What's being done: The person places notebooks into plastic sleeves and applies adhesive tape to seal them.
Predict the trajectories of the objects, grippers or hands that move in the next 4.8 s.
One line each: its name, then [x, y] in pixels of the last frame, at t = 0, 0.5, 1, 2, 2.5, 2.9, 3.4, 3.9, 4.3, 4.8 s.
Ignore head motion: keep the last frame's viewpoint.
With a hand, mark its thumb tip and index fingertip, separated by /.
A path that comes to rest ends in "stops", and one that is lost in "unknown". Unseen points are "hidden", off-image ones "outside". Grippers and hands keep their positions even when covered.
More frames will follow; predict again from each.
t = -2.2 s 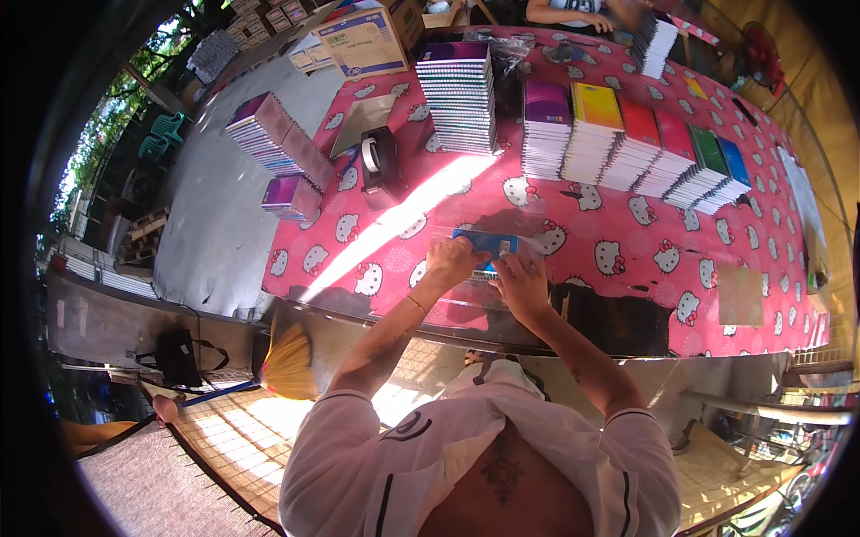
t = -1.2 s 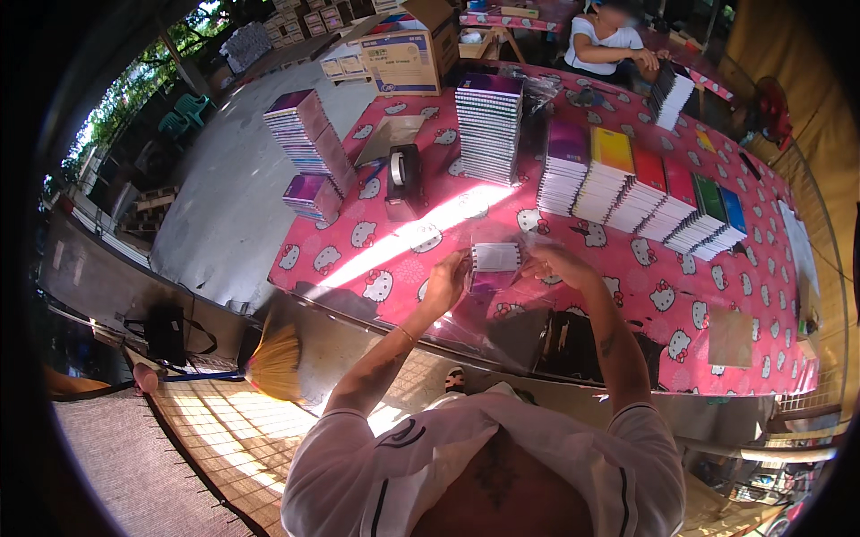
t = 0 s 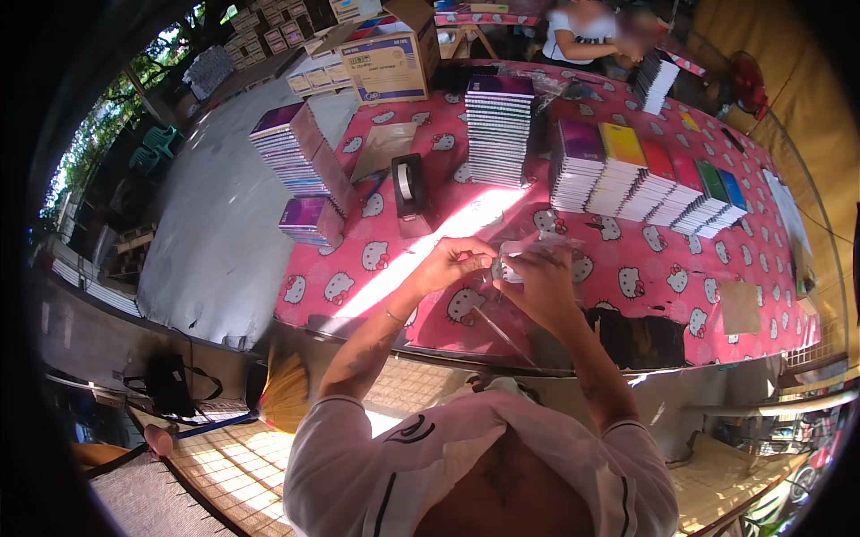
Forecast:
plastic-wrapped bundle of spiral notebooks: [511, 268] [522, 281] [519, 280] [518, 286] [521, 276] [524, 272] [517, 279] [521, 278] [537, 269] [540, 283]
left hand: [486, 262]/[492, 253] [520, 258]/[527, 252] [523, 259]/[513, 222] [509, 276]/[514, 254] [497, 241]/[483, 222] [402, 218]/[400, 217] [515, 256]/[510, 244] [535, 257]/[525, 223] [530, 281]/[510, 256] [440, 211]/[433, 205]
right hand: [499, 282]/[507, 261] [540, 265]/[534, 257] [529, 258]/[523, 233] [527, 272]/[526, 260] [531, 259]/[532, 245] [531, 259]/[534, 247] [531, 260]/[536, 244] [537, 299]/[536, 294] [539, 296]/[530, 282] [559, 263]/[563, 244]

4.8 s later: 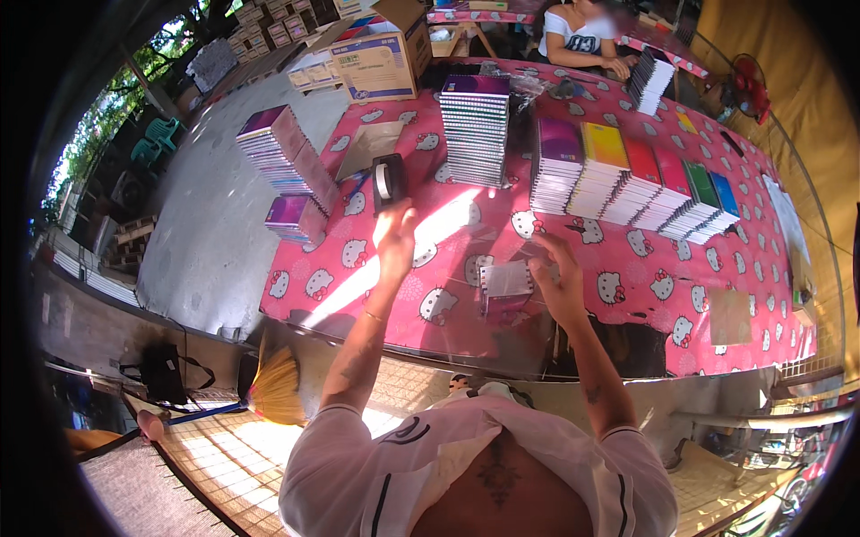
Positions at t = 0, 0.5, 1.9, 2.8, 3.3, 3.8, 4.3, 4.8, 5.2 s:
plastic-wrapped bundle of spiral notebooks: [505, 287] [488, 294] [499, 290] [511, 306] [507, 299] [499, 297] [509, 297] [490, 285] [271, 211]
left hand: [411, 212]/[406, 205] [367, 229]/[364, 229] [498, 277]/[503, 257] [511, 267]/[505, 247] [380, 208]/[379, 213] [374, 227]/[373, 225] [503, 268]/[503, 255] [478, 306]/[462, 269] [265, 207]/[263, 226]
right hand: [526, 268]/[531, 247] [481, 293]/[486, 276] [507, 269]/[505, 246] [518, 276]/[521, 252] [513, 275]/[517, 258] [508, 276]/[509, 259] [516, 276]/[521, 248] [538, 278]/[529, 271] [521, 318]/[517, 312]

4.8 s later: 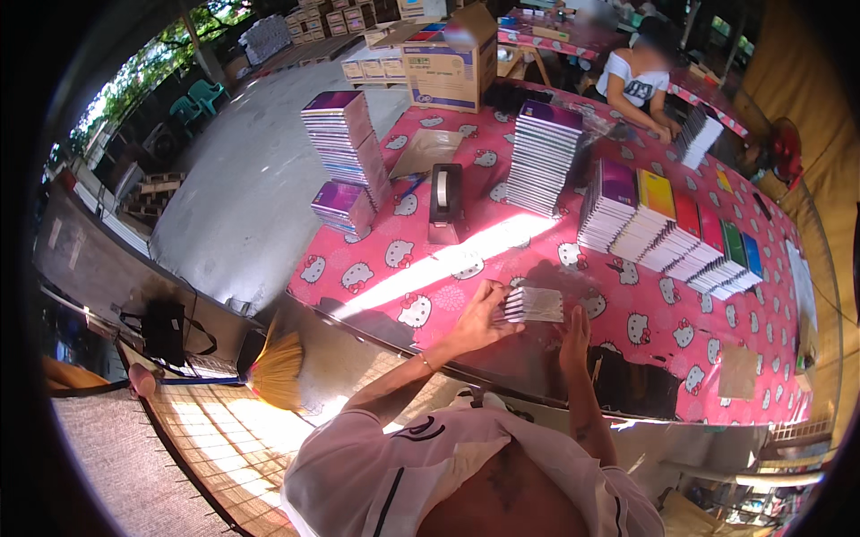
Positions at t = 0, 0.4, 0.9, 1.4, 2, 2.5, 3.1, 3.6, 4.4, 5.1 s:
plastic-wrapped bundle of spiral notebooks: [535, 307] [319, 193] [352, 188] stops
blue spiral notebook: [752, 255] [752, 255] [752, 255] [763, 279] [702, 347] [702, 347] [702, 347] hidden hidden hidden
green spiral notebook: [734, 243] [734, 243] [734, 243] [732, 239] [647, 364] [647, 364] [647, 364] hidden hidden hidden
pink spiral notebook: [711, 228] [711, 228] [711, 228] [711, 228] [716, 229] [679, 353] hidden hidden hidden hidden
red spiral notebook: [687, 212] [687, 212] [687, 212] [687, 212] [687, 212] [722, 288] [684, 362] [684, 362] [676, 355] [662, 344]
yellow spiral notebook: [656, 193] [656, 193] [656, 193] [656, 193] [656, 193] [656, 193] [683, 238] [690, 315] [685, 359] [682, 328]
purple spiral notebook: [618, 181] [618, 181] [618, 181] [618, 181] [618, 181] [618, 181] [618, 181] [618, 181] [618, 181] [648, 194]
left hand: [519, 326]/[509, 287] [314, 189]/[306, 207] [454, 175]/[420, 160] [725, 261]/[736, 247] [695, 299]/[694, 286] [691, 315]/[705, 302] [672, 265]/[685, 243] [658, 347]/[676, 336] [694, 339]/[682, 328] [652, 218]/[658, 207]
right hand: [576, 308]/[568, 301] [553, 344]/[549, 338] [693, 323]/[707, 308] [758, 297]/[762, 286] [707, 284]/[714, 263] [691, 353]/[688, 345] [679, 256]/[690, 224] [676, 356]/[691, 341] [698, 341]/[701, 330] [665, 343]/[680, 326]

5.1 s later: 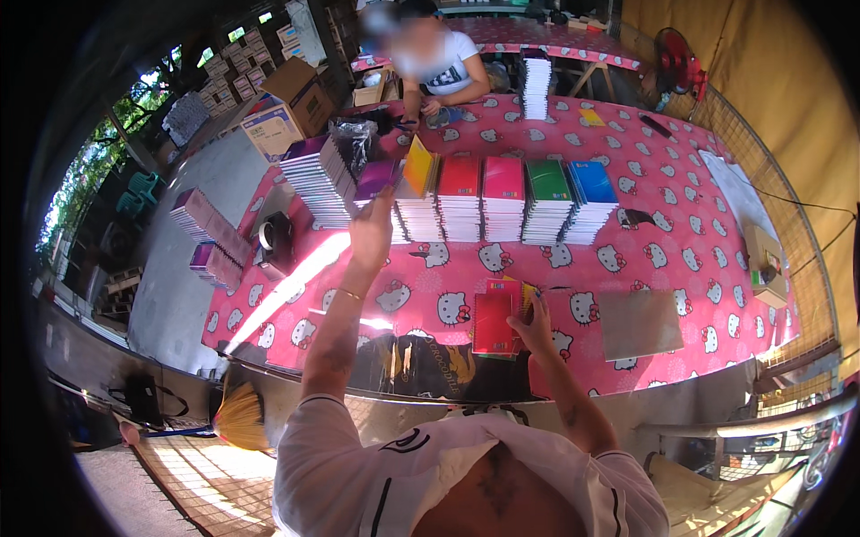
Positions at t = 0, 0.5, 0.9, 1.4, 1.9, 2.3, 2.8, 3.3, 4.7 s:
stack of assorted spiral notebooks: [501, 318] [502, 319] [501, 325] [459, 337] [454, 344] [453, 347] [464, 353] [463, 357] [366, 329]
purple spiral notebook: [376, 181] [499, 322] [498, 323] hidden hidden hidden hidden hidden hidden
left hand: [389, 201]/[389, 189] [495, 328]/[482, 295] [476, 330]/[466, 300] [461, 361]/[456, 319] [462, 366]/[448, 328] [450, 369]/[445, 331] [479, 379]/[469, 315] [491, 352]/[493, 306] [366, 318]/[352, 307]
right hand: [507, 316]/[531, 292] [525, 313]/[531, 304] [501, 311]/[509, 303] [491, 345]/[507, 298] [440, 365]/[474, 323] [442, 370]/[469, 331] [447, 367]/[465, 334] [441, 368]/[461, 333] [405, 346]/[416, 306]

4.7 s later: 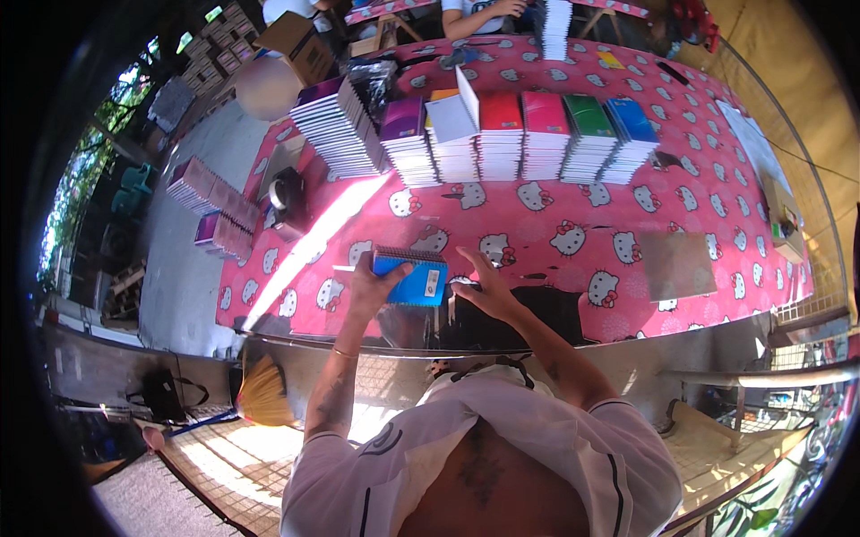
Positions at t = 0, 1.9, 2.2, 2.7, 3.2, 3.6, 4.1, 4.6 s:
stack of assorted spiral notebooks: [410, 278] [389, 256] stops
clear plastic sleeve: [396, 303] [401, 291] [398, 289] [397, 297] [388, 266] [388, 266] [394, 249] [389, 244]
left hand: [408, 266]/[388, 256] [369, 249]/[377, 257] [364, 257]/[373, 262] [377, 321]/[377, 309] [360, 275]/[361, 270] [355, 267]/[360, 264] [394, 219]/[393, 217] [397, 216]/[404, 201]
right hand: [451, 294]/[460, 249] [437, 243]/[433, 251] [435, 246]/[434, 252] [437, 298]/[438, 292] [440, 262]/[444, 259] [452, 254]/[455, 254] [388, 294]/[388, 263] [391, 295]/[386, 265]

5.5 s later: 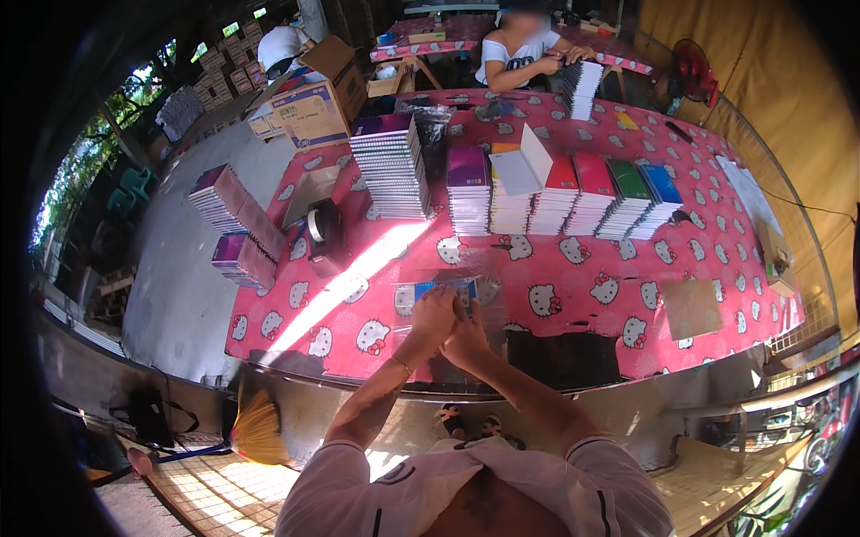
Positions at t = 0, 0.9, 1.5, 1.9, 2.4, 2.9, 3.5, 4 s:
left hand: [450, 302]/[450, 295] [443, 307]/[445, 287] [446, 297]/[446, 296] [450, 305]/[453, 297] [392, 304]/[383, 295] [325, 259]/[325, 257] [451, 293]/[441, 299] [457, 320]/[448, 309]
right hand: [439, 336]/[435, 309] [487, 292]/[483, 279] [450, 332]/[448, 304] [460, 320]/[458, 296] [463, 323]/[457, 298] [469, 328]/[466, 301] [460, 328]/[457, 305] [452, 292]/[454, 279]

